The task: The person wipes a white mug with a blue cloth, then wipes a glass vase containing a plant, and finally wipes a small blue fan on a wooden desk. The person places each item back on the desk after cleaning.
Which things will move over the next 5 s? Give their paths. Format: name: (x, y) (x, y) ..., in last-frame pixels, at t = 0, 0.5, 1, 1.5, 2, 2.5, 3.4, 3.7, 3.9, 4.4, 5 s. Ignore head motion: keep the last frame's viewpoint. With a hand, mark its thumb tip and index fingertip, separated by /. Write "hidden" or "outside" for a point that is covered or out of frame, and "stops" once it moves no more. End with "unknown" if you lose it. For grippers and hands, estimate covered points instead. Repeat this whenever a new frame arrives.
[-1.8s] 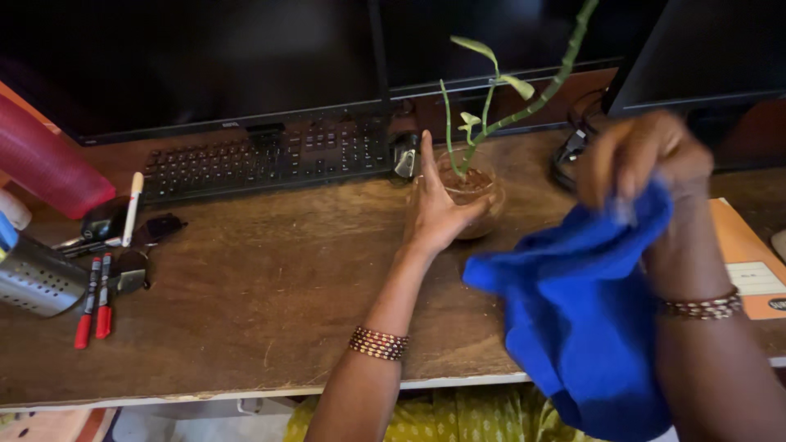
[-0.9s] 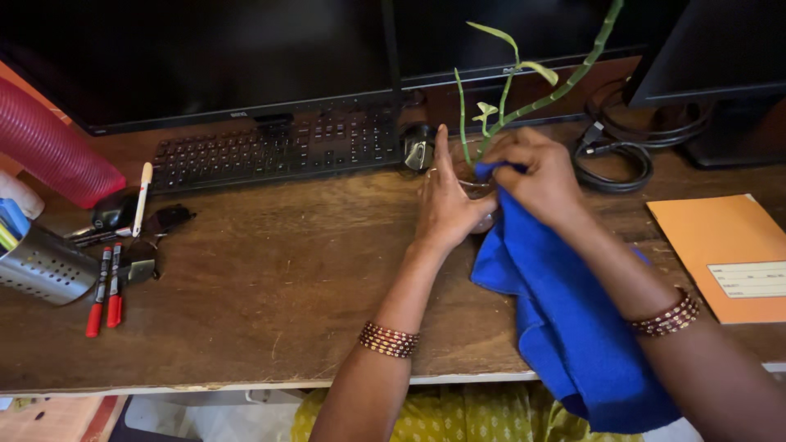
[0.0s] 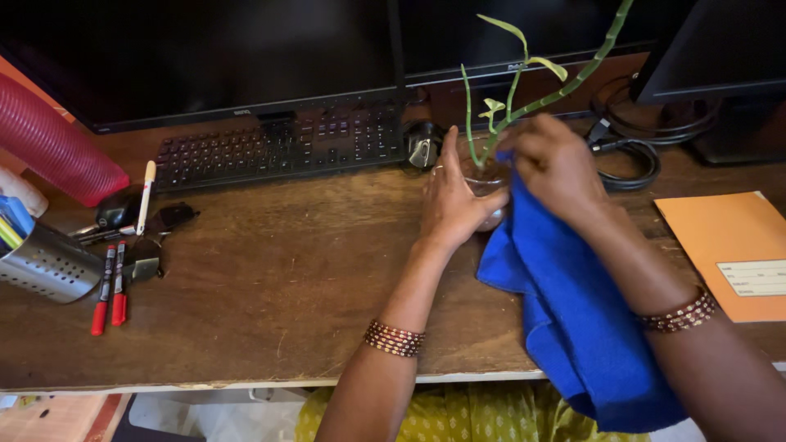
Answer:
blue cloth: (581, 307) (580, 306) (579, 304) (576, 307) (568, 297) (564, 296) (567, 286) (567, 284) (570, 284) (559, 280) (565, 279)
right hand: (521, 157)/(506, 143) (503, 160)/(496, 143) (526, 142)/(514, 126) (508, 157)/(496, 141) (522, 151)/(498, 134) (537, 152)/(521, 148) (531, 161)/(522, 147) (528, 178)/(517, 158) (534, 185)/(520, 167) (520, 172)/(513, 154) (524, 180)/(520, 162)

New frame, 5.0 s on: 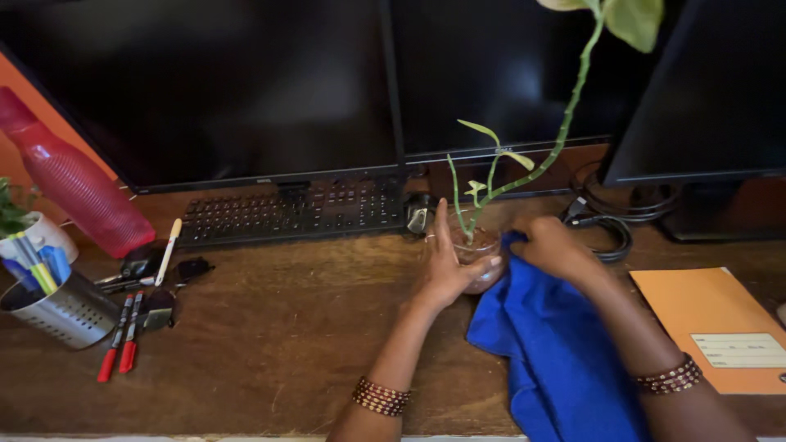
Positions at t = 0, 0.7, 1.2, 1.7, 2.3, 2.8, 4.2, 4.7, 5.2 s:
blue cloth: (559, 346) (559, 349) (558, 351) (556, 347) (564, 366) (576, 368) (576, 378) (577, 377) (576, 385)
left hand: (497, 264)/(436, 201) (497, 266)/(437, 201) (502, 265)/(437, 201) (491, 265)/(435, 202) (499, 272)/(437, 203) (498, 270)/(437, 197) (474, 244)/(439, 201) (485, 277)/(446, 209) (487, 291)/(434, 211)
right hand: (515, 249)/(512, 232) (515, 253)/(507, 233) (517, 261)/(512, 242) (511, 255)/(504, 238) (518, 255)/(508, 234) (519, 239)/(513, 224) (522, 251)/(511, 244) (522, 247)/(515, 233) (514, 278)/(503, 268)

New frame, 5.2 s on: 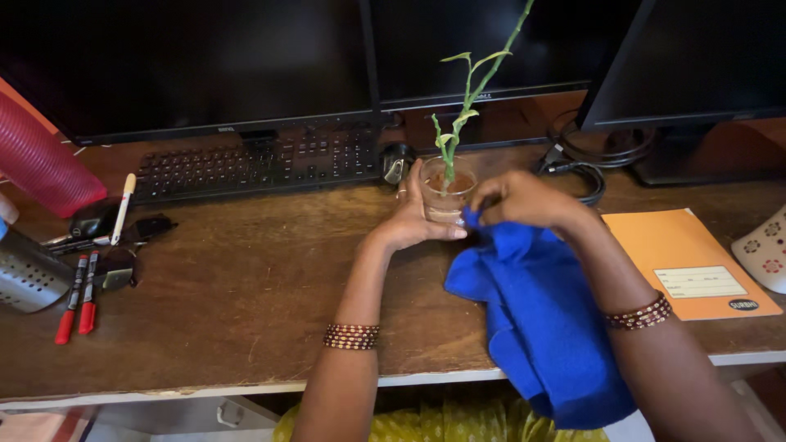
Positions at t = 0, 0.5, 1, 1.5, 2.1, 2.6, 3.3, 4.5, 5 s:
glass vase with plant: (447, 199) (451, 200) (456, 197) (452, 195) (457, 195) (456, 191) (460, 195) (473, 188) (481, 180)
left hand: (461, 238)/(408, 160) (462, 239)/(413, 160) (463, 243)/(417, 162) (463, 243)/(416, 165) (476, 238)/(418, 171) (479, 234)/(419, 168) (481, 235)/(424, 173) (497, 232)/(434, 168) (505, 226)/(443, 155)
right hand: (487, 223)/(476, 213) (505, 218)/(500, 206) (487, 176)/(490, 127) (445, 214)/(480, 139) (444, 210)/(483, 134) (443, 208)/(476, 137) (448, 211)/(471, 143) (457, 205)/(490, 127) (465, 197)/(503, 117)

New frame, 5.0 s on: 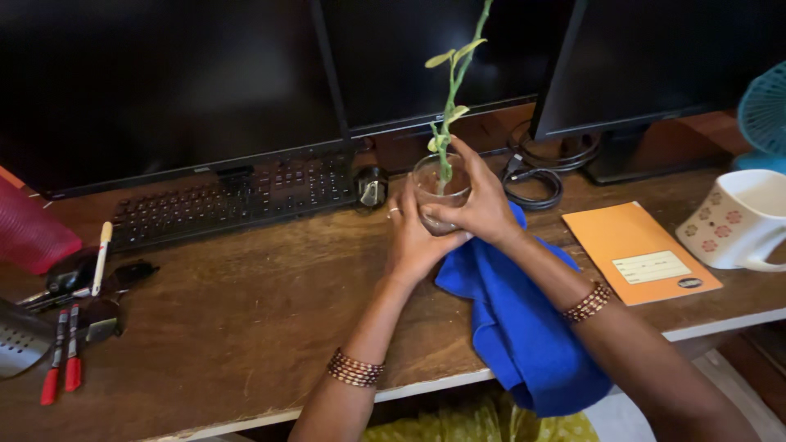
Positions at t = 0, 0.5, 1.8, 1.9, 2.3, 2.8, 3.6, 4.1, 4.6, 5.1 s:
blue cloth: (522, 316) (522, 316) (522, 316) (522, 316) (522, 316) (522, 316) (522, 316) (522, 316) (522, 316) (540, 312)
glass vase with plant: (442, 194) (539, 156) outside outside outside outside outside outside outside outside
left hand: (470, 235)/(406, 173) (550, 216)/(479, 130) outside outside outside outside outside outside outside (512, 204)/(511, 186)
right hand: (428, 211)/(455, 135) (509, 180)/(554, 83) outside outside outside outside outside outside outside outside

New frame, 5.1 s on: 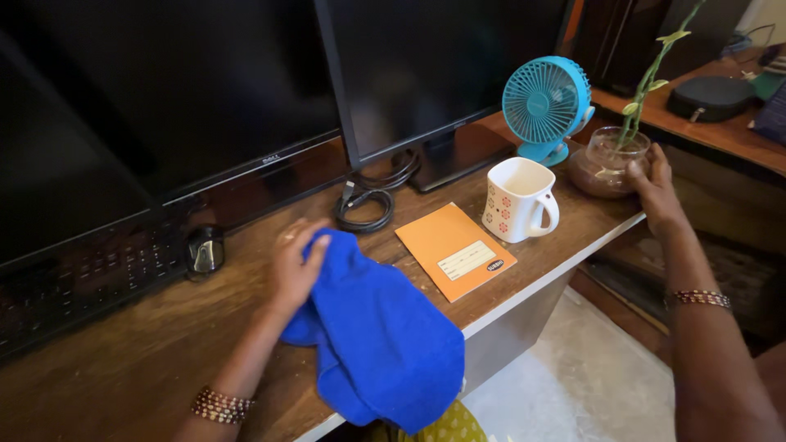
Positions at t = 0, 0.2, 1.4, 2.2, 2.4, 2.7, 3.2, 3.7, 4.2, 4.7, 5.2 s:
blue cloth: (381, 334) (380, 332) (381, 326) (379, 325) (378, 324) (381, 323) (381, 323) (375, 335) (375, 335) (372, 332) (313, 326)
glass vase with plant: (610, 163) (601, 148) (601, 148) (601, 148) (601, 148) (601, 148) (601, 148) hidden hidden hidden hidden
small blue fan: (545, 106) (545, 106) (538, 103) (531, 103) (531, 92) (530, 65) (460, 61) (198, 244) (191, 265) (207, 263) (193, 256)
left hand: (329, 239)/(327, 221) (312, 243)/(299, 221) (315, 242)/(291, 221) (316, 241)/(292, 221) (316, 241)/(293, 221) (318, 239)/(295, 219) (307, 234)/(289, 217) (140, 260)/(179, 244) (167, 287)/(144, 234) (174, 278)/(145, 238) (161, 269)/(122, 237)
right hand: (630, 167)/(656, 145) (650, 159)/(673, 148) (525, 87)/(562, 44) (526, 94)/(544, 51) (526, 84)/(544, 38) (529, 52)/(549, 14) (447, 48)/(463, 17) (191, 237)/(156, 164) (173, 266)/(147, 204) (306, 238)/(316, 216) (293, 192)/(275, 172)

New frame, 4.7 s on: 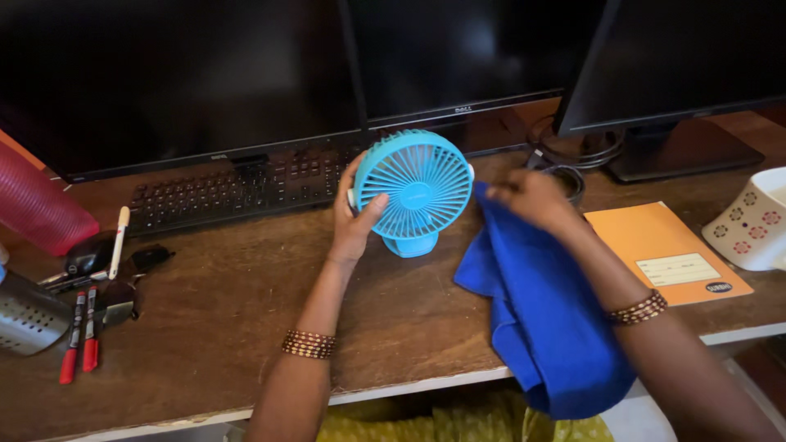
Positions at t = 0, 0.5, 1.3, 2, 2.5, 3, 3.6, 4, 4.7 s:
blue cloth: (547, 307) (537, 277) (494, 314) (478, 306) (477, 323) (475, 323) (493, 330) (495, 304) (503, 331)
small blue fan: (413, 190) (405, 180) (385, 166) (383, 173) (385, 169) (397, 169) (389, 174) (381, 174) (390, 178)
left hand: (386, 195)/(366, 154) (381, 183)/(352, 147) (344, 176)/(331, 150) (350, 179)/(332, 149) (351, 179)/(333, 145) (366, 188)/(347, 148) (347, 176)/(336, 147) (340, 174)/(330, 146) (351, 180)/(338, 148)
right hand: (488, 194)/(500, 175) (519, 139)/(512, 114) (397, 221)/(374, 205) (411, 192)/(382, 168) (392, 220)/(368, 207) (404, 211)/(372, 190) (414, 257)/(410, 254) (444, 179)/(436, 185) (419, 248)/(395, 246)

